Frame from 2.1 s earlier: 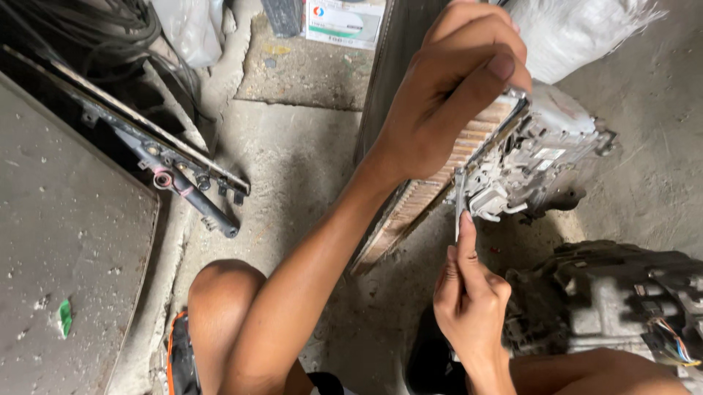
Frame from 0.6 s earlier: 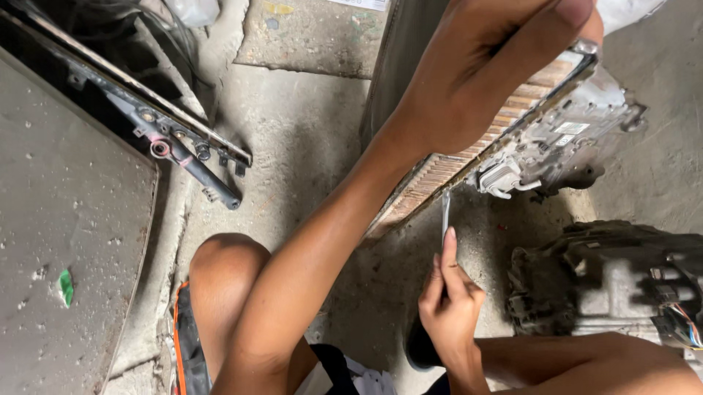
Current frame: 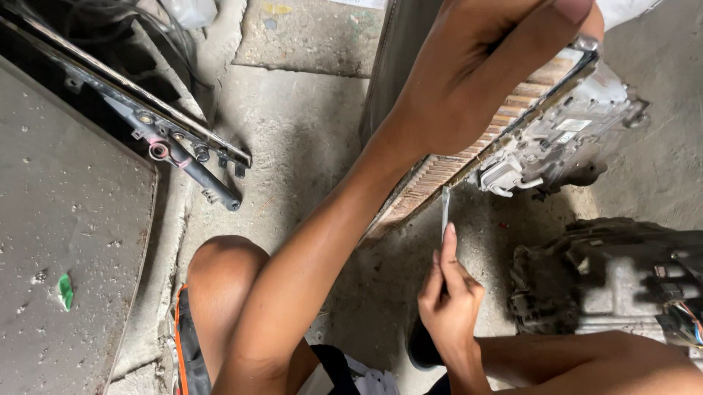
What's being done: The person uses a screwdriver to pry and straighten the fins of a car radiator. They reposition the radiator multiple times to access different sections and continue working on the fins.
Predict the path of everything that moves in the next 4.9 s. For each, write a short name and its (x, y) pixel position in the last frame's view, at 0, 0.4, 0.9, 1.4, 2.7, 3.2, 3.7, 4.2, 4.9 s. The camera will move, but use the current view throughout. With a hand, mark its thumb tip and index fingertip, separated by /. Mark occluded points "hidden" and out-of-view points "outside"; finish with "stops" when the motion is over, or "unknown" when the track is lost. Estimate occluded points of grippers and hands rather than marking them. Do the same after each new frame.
screwdriver with red and black handle: (444, 248) (404, 274) (464, 232) (433, 257) (466, 245) (453, 236) (468, 240) (448, 246) (459, 236)
left hand: (549, 24)/(583, 49) (544, 41)/(593, 50) (550, 29)/(588, 52) (560, 8)/(594, 30) (562, 9)/(576, 42) (555, 23)/(586, 50) (559, 8)/(576, 45) (558, 19)/(593, 52) (549, 23)/(585, 46)
right hand: (439, 268)/(449, 236) (401, 284)/(405, 253) (457, 244)/(476, 214) (431, 268)/(442, 235) (456, 270)/(481, 223) (446, 259)/(474, 214) (461, 254)/(489, 213) (445, 256)/(454, 218) (451, 254)/(467, 216)

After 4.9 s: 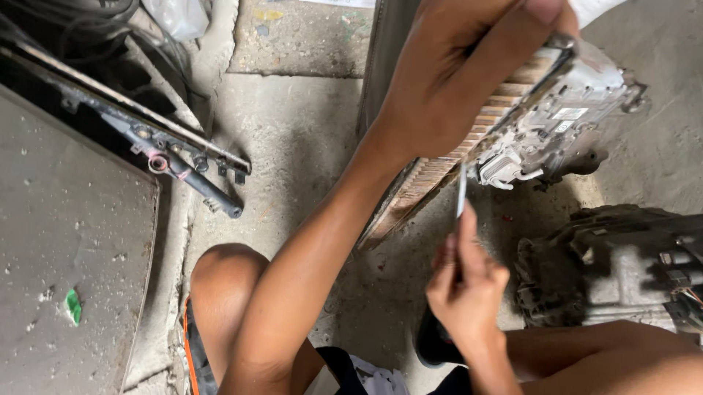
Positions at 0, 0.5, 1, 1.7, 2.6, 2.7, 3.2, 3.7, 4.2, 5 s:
car radiator core: (442, 135) (444, 137) (445, 133) (440, 112) (470, 108) (470, 108) (487, 102) (487, 110) (486, 112) (492, 105)
screwdriver with red and black handle: (458, 232) (462, 245) (451, 236) (521, 221) (550, 220) (519, 232) (568, 245) (511, 239) (507, 241) (580, 250)
left hand: (528, 17)/(567, 37) (536, 14)/(544, 54) (535, 1)/(571, 28) (607, 13)/(590, 52) (701, 32)/(668, 60) outside/(675, 75) outside outside outside outside/(697, 97)
right hand: (452, 250)/(465, 211) (461, 257)/(467, 220) (449, 254)/(463, 204) (520, 218)/(557, 164) (543, 217)/(593, 169) (515, 232)/(561, 187) (570, 241)/(614, 197) (511, 240)/(551, 203) (509, 242)/(545, 207) (585, 241)/(568, 218)

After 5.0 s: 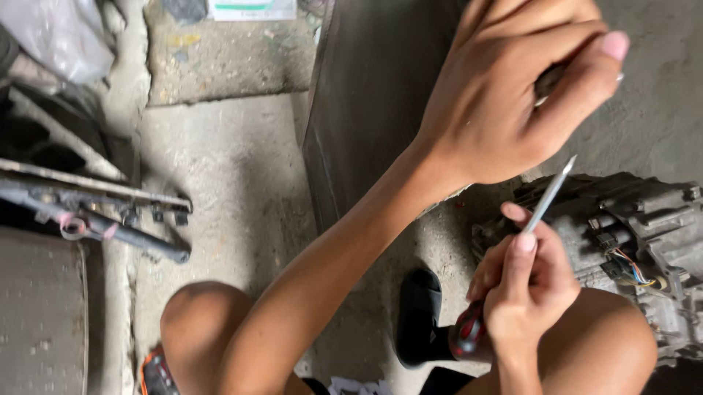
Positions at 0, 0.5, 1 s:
car radiator core: (406, 115) (373, 117) (353, 113)
screwdriver with red and black handle: (523, 239) (515, 191) (510, 212)
left hand: (628, 50)/(590, 83) (584, 44)/(568, 58) (564, 32)/(538, 69)
right hand: (525, 230)/(506, 209) (478, 157)/(485, 165) (470, 182)/(481, 191)

